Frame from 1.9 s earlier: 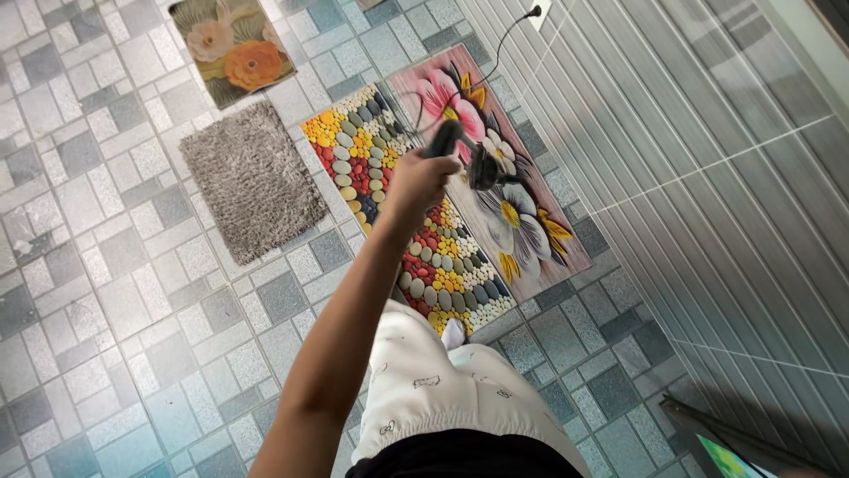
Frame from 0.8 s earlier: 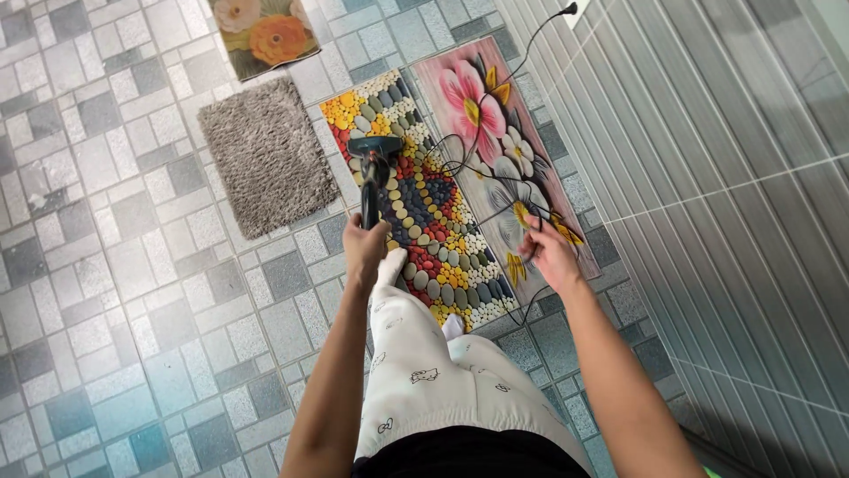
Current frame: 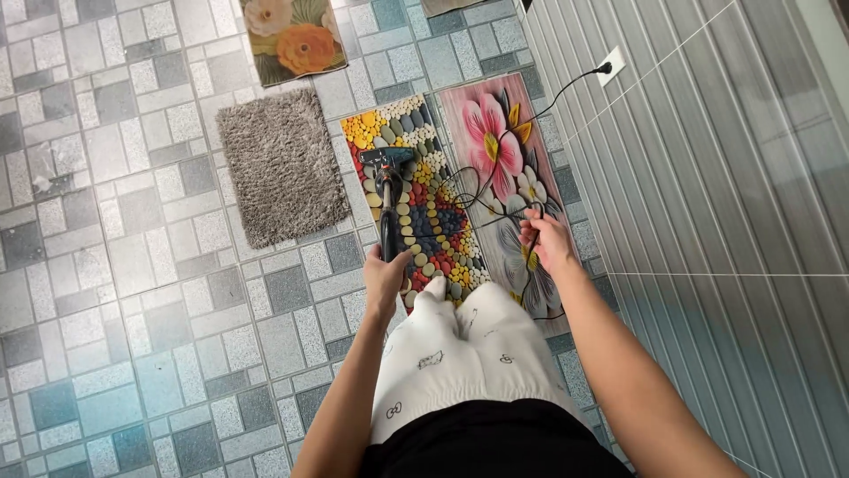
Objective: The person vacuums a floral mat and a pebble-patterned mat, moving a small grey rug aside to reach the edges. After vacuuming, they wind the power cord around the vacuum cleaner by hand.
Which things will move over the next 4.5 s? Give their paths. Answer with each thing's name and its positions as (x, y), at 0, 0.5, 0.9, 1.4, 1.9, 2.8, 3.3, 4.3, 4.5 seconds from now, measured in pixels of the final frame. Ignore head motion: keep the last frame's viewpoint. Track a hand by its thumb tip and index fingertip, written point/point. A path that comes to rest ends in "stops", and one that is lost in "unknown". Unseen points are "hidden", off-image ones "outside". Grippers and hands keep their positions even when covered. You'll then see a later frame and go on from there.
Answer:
black stick vacuum cleaner: (389, 191) (391, 168) (400, 164) (414, 167) (431, 229) (447, 300) (424, 197) (419, 275) (424, 314)
black power cord: (488, 194) (495, 176) (539, 158) (550, 171) (551, 206) (548, 219) (541, 172) (530, 220) (535, 241)
left hand: (409, 253)/(399, 250) (413, 219)/(403, 219) (426, 220)/(414, 220) (446, 226)/(438, 238) (470, 312)/(467, 320) (496, 396)/(494, 411) (464, 268)/(461, 276) (461, 349)/(452, 351) (469, 395)/(460, 397)
right hand: (535, 221)/(527, 212) (529, 181)/(523, 174) (519, 191)/(515, 195) (504, 291)/(511, 302) (572, 290)/(571, 296) (606, 226)/(604, 226) (551, 201)/(550, 200) (527, 255)/(524, 254) (528, 283)/(526, 282)

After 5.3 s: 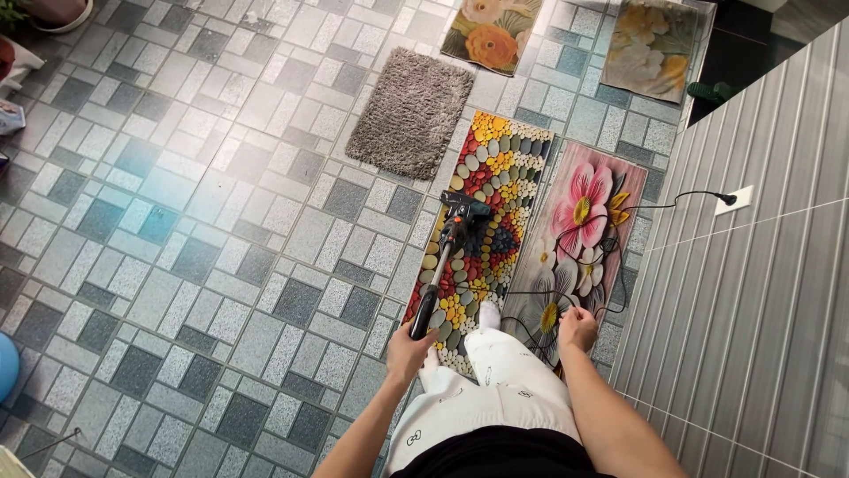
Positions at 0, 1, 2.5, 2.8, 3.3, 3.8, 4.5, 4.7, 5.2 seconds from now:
black stick vacuum cleaner: (450, 244) (506, 131) (456, 215) (481, 168) (501, 125) (479, 161) (430, 267) (429, 283) (467, 219)
black power cord: (584, 252) (603, 239) (579, 252) (589, 248) (592, 247) (588, 251) (573, 261) (570, 259) (590, 231)
left hand: (437, 331)/(427, 338) (494, 197)/(487, 200) (435, 308)/(425, 316) (465, 250)/(458, 256) (481, 193)/(475, 195) (461, 241)/(457, 243) (414, 366)/(401, 368) (413, 385)/(399, 385) (464, 299)/(451, 303)
right hand: (572, 305)/(571, 306) (605, 269)/(602, 272) (550, 281)/(550, 280) (567, 272)/(565, 272) (595, 286)/(595, 288) (574, 282)/(572, 281) (521, 298)/(520, 296) (520, 297)/(518, 294) (521, 276)/(531, 275)

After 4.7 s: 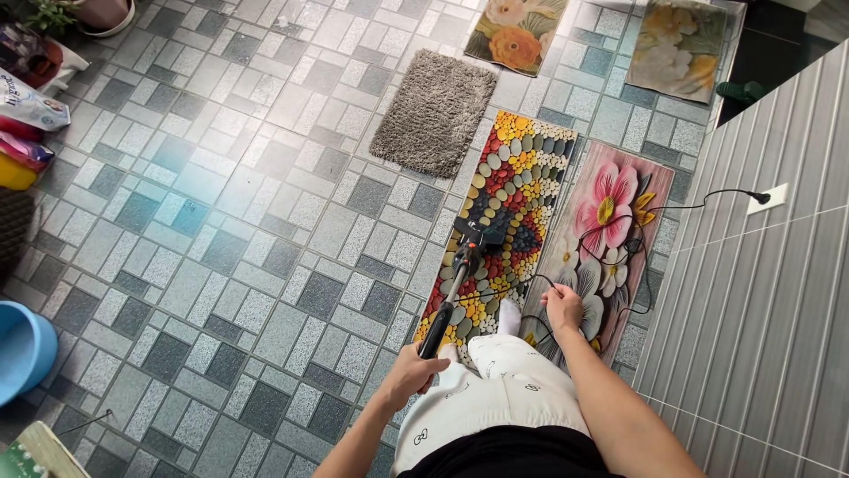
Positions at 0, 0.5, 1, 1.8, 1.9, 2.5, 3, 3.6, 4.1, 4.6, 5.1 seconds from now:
black stick vacuum cleaner: (464, 264) (502, 203) (549, 135) (560, 136) (551, 149) (505, 245) (521, 245) (572, 168) (576, 151) (564, 194) (527, 242)
black power cord: (600, 252) (620, 225) (620, 225) (642, 227) (635, 227) (615, 251) (612, 253) (563, 335) (593, 247) (552, 336) (611, 245)
left hand: (447, 363)/(433, 362) (498, 282)/(485, 286) (529, 171)/(551, 191) (509, 230)/(508, 236) (494, 234)/(495, 239) (463, 268)/(463, 272) (471, 278)/(471, 285) (487, 243)/(489, 250) (498, 234)/(498, 240) (494, 262)/(491, 267) (504, 280)/(503, 286)
right hand: (551, 285)/(549, 283) (552, 265)/(562, 264) (544, 175)/(539, 187) (574, 182)/(574, 192) (568, 198)/(569, 208) (528, 311)/(527, 322) (538, 299)/(534, 322) (598, 209)/(602, 215) (595, 176)/(602, 178) (576, 243)/(586, 242) (542, 308)/(559, 306)

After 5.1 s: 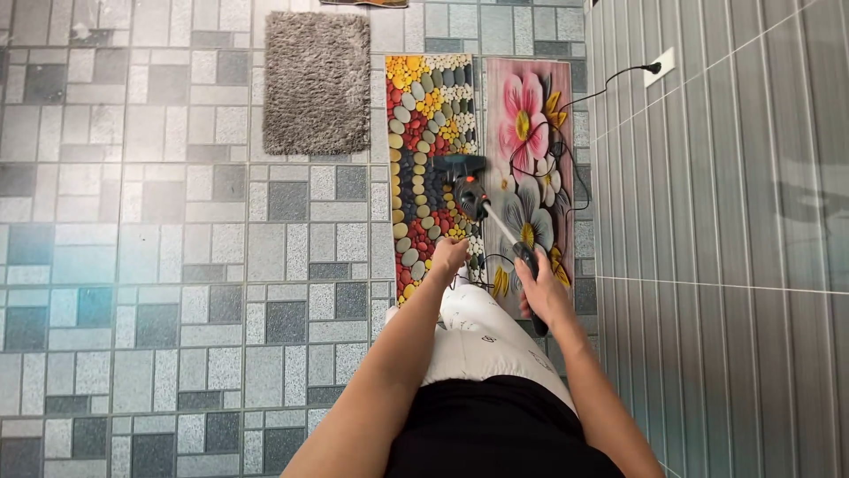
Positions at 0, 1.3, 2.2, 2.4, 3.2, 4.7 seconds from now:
black stick vacuum cleaner: (479, 203) (485, 66) (481, 170) (481, 192) (482, 134) (474, 185)
black power cord: (544, 162) (574, 123) (559, 162) (561, 164) (559, 139) (549, 164)
left hand: (466, 241)/(467, 247) (425, 210)/(428, 214) (453, 234)/(450, 240) (461, 236)/(458, 239) (443, 215)/(442, 220) (450, 245)/(447, 247)
right hand: (517, 263)/(529, 251) (510, 108)/(522, 96) (513, 232)/(529, 221) (515, 257)/(532, 246) (519, 191)/(533, 184) (508, 245)/(525, 239)

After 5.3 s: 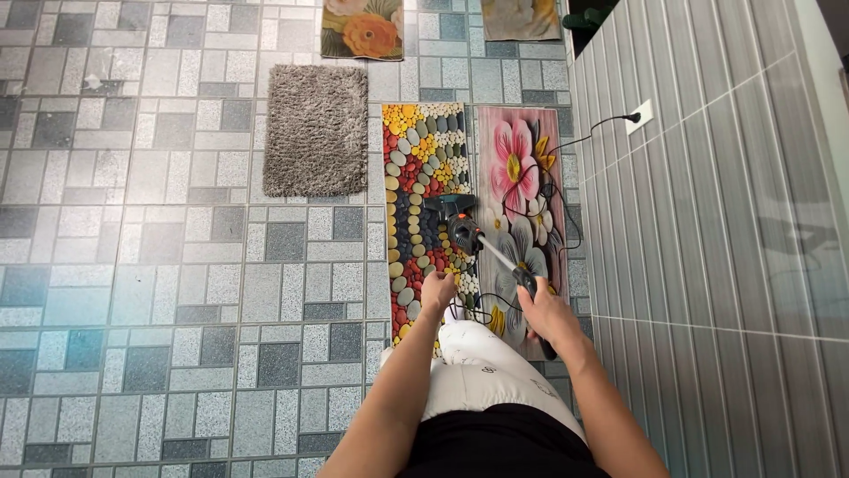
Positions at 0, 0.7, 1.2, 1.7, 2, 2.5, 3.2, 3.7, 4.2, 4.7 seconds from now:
black stick vacuum cleaner: (472, 235) (466, 134) (464, 138) (454, 197) (450, 239) (469, 252) (463, 136) (459, 123) (468, 208) (494, 300)
black power cord: (537, 199) (552, 175) (551, 162) (503, 214) (501, 234) (528, 200) (554, 177) (565, 173) (552, 213) (550, 226)
left hand: (451, 274)/(448, 277) (426, 252)/(424, 257) (416, 259)/(413, 263) (406, 285)/(402, 288) (420, 287)/(415, 293) (442, 275)/(436, 278) (427, 265)/(424, 269) (419, 262)/(417, 266) (421, 288)/(419, 291) (442, 314)/(442, 319)
right hand: (521, 288)/(533, 288) (498, 172)/(511, 174) (495, 169)/(506, 173) (489, 254)/(506, 229) (502, 316)/(518, 292) (536, 343)/(547, 307) (504, 200)/(512, 180) (490, 186)/(500, 163) (520, 274)/(527, 258) (560, 391)/(572, 384)

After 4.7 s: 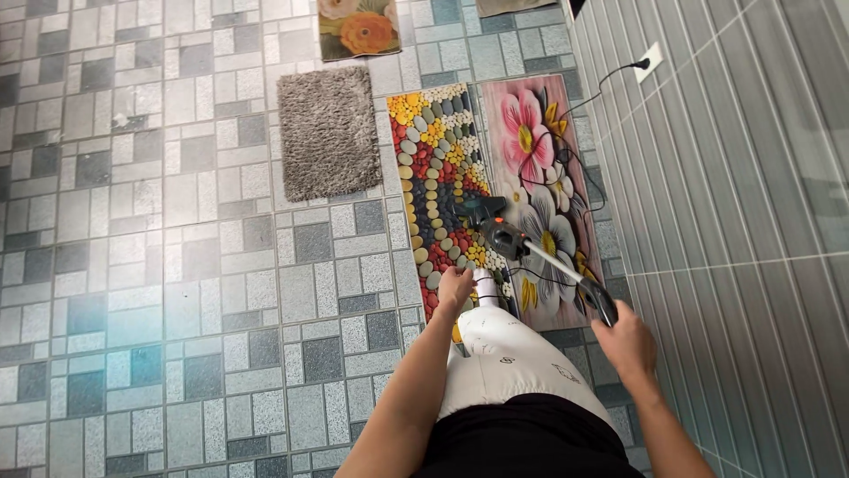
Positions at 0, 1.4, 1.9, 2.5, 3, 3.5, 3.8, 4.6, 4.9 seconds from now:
black stick vacuum cleaner: (517, 243) (583, 90) (570, 71) (586, 89) (603, 100) (572, 106) (587, 115) (620, 146) (618, 130)
black power cord: (564, 166) (580, 153) (538, 122) (557, 137) (569, 139) (591, 114) (603, 114) (615, 120) (618, 116)
left hand: (469, 268)/(470, 275) (546, 182)/(543, 190) (532, 158)/(528, 166) (539, 156)/(534, 165) (545, 143)/(539, 150) (542, 167)/(536, 173) (547, 167)/(543, 174) (552, 167)/(546, 174) (559, 169)/(552, 177)
right hand: (594, 319)/(606, 312) (637, 155)/(646, 152) (614, 129)/(627, 124) (658, 157)/(673, 140) (650, 168)/(664, 157) (628, 178)/(638, 167) (665, 191)/(679, 178) (695, 231)/(703, 225) (696, 207)/(705, 197)

